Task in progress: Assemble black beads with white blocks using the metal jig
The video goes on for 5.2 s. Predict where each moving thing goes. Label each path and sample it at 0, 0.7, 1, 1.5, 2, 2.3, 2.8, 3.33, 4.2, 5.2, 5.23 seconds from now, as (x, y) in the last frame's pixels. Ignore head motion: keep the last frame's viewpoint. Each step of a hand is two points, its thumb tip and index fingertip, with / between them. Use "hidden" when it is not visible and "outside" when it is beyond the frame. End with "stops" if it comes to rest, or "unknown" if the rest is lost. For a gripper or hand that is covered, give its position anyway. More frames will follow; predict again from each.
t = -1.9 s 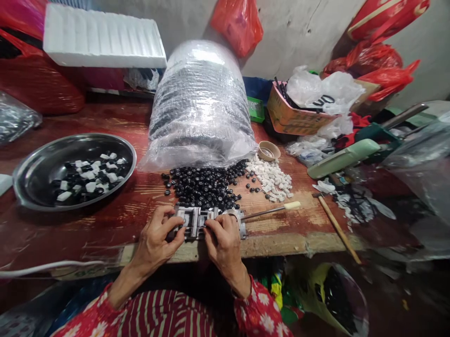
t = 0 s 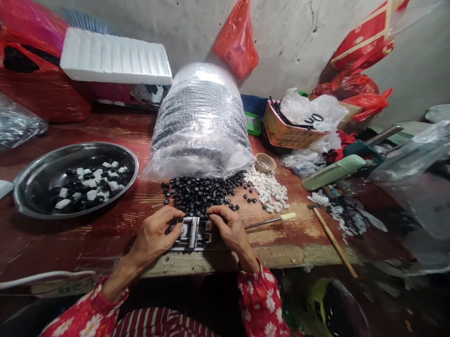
left hand: (181, 222)/(185, 218) (175, 228)/(186, 226) (180, 227)/(184, 228) (181, 227)/(183, 226) (181, 224)/(185, 223) (184, 224)/(184, 224) (184, 226)/(183, 222) (184, 225)/(183, 223) (184, 225)/(182, 222) (190, 219)/(192, 216) (190, 220)/(192, 216)
right hand: (213, 215)/(208, 214) (211, 226)/(204, 225) (210, 227)/(204, 225) (210, 227)/(203, 225) (209, 227)/(202, 227) (206, 226)/(203, 226) (207, 227)/(203, 224) (226, 208)/(223, 209) (248, 177)/(244, 175) (203, 223)/(195, 218) (201, 223)/(193, 218)

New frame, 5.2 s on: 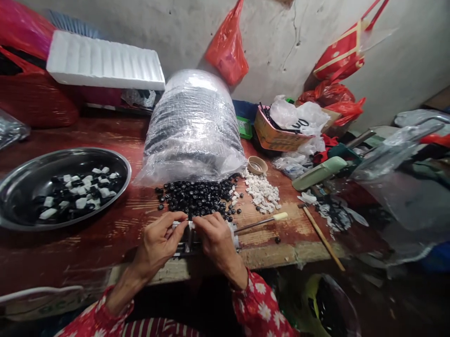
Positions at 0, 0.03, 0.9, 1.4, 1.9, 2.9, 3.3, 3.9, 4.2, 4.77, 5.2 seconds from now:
small wooden-handled hammer: (323, 237) (323, 237) (323, 237) (317, 235) (286, 237) stops
right hand: (200, 227)/(192, 222) (198, 227)/(190, 222) (284, 233)/(280, 232) (319, 243)/(322, 246) (279, 242)/(284, 247) (237, 215)/(236, 208) (225, 207)/(222, 198) (223, 223)/(222, 220) (219, 234)/(215, 230) (226, 235)/(223, 232) (254, 242)/(253, 243)

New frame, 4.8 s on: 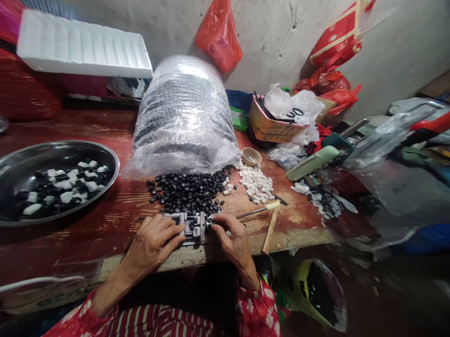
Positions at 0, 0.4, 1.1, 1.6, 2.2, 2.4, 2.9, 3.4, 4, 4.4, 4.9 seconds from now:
left hand: (181, 236)/(184, 230) (182, 235)/(184, 230) (182, 235)/(183, 230) (181, 234)/(182, 231) (181, 234)/(182, 230) (181, 235)/(182, 230) (180, 238)/(183, 234) (158, 221)/(161, 215) (162, 215)/(162, 212) (164, 215)/(166, 212) (182, 218)/(184, 213)
right hand: (215, 225)/(212, 222) (244, 231)/(244, 231) (240, 230)/(237, 228) (236, 217)/(235, 214) (217, 209)/(214, 206) (205, 219)/(202, 216) (199, 218)/(196, 217) (212, 202)/(208, 200) (228, 195)/(225, 196) (194, 214)/(193, 214) (191, 209)/(185, 211)

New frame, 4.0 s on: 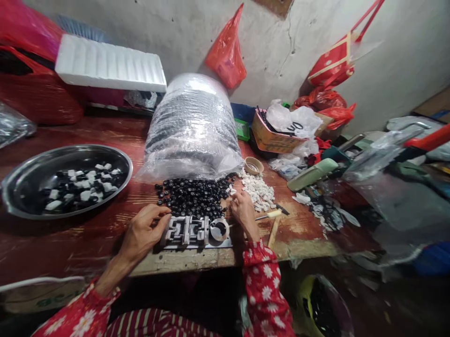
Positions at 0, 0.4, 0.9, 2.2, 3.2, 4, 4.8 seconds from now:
small wooden-handled hammer: (274, 231) (274, 231) (274, 231) (274, 231) (263, 221) (260, 226) (260, 226)
metal jig with cream-handled lever: (197, 232) (197, 232) (197, 232) (208, 231) (205, 232) (203, 232) (209, 232)
left hand: (170, 216)/(170, 214) (173, 216)/(174, 214) (188, 220)/(190, 216) (189, 223)/(189, 218) (182, 228)/(183, 220) (186, 236)/(188, 220) (200, 233)/(205, 226)
right hand: (231, 202)/(229, 202) (200, 217)/(199, 217) (196, 213)/(191, 214) (254, 221)/(251, 217) (249, 226)/(244, 226) (266, 231)/(262, 226) (273, 211)/(269, 204)

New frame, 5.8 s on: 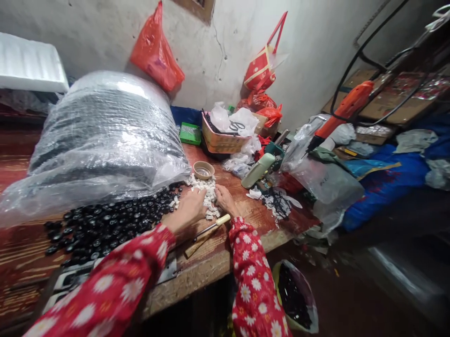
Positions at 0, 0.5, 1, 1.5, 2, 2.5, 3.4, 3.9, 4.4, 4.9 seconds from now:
small wooden-handled hammer: (204, 240) (204, 240) (204, 240) (204, 240) (204, 240) (204, 240) (239, 224) (239, 220) stops
heap of small white blocks: (208, 197) (208, 209) (214, 217) (212, 221) (211, 224) stops
left hand: (203, 207)/(205, 197) (195, 216)/(207, 207) (186, 230)/(196, 230) (184, 223)/(183, 224) (179, 237)/(179, 241) unknown
right hand: (216, 190)/(213, 187) (215, 198)/(209, 196) (227, 229)/(224, 228) (193, 248)/(196, 250) (200, 248)/(196, 251) (168, 222)/(171, 215) (235, 228)/(230, 220) (223, 228)/(217, 229) (215, 173)/(213, 176) (209, 174)/(207, 175)

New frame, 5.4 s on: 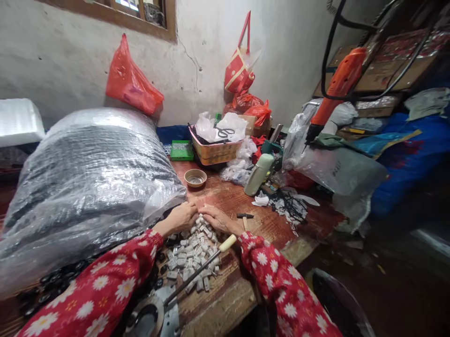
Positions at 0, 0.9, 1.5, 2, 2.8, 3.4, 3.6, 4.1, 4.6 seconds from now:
small wooden-handled hammer: (246, 230) (246, 230) (246, 230) (247, 249) (238, 266) stops
left hand: (198, 214)/(196, 216) (196, 218)/(192, 213) (161, 241)/(172, 234) outside outside outside outside outside outside
right hand: (200, 215)/(197, 216) (215, 211)/(212, 211) (228, 212)/(221, 221) (239, 215)/(234, 218) (147, 280)/(149, 282) (173, 268)/(174, 273) (150, 280)/(149, 278) (144, 279)/(134, 280) outside

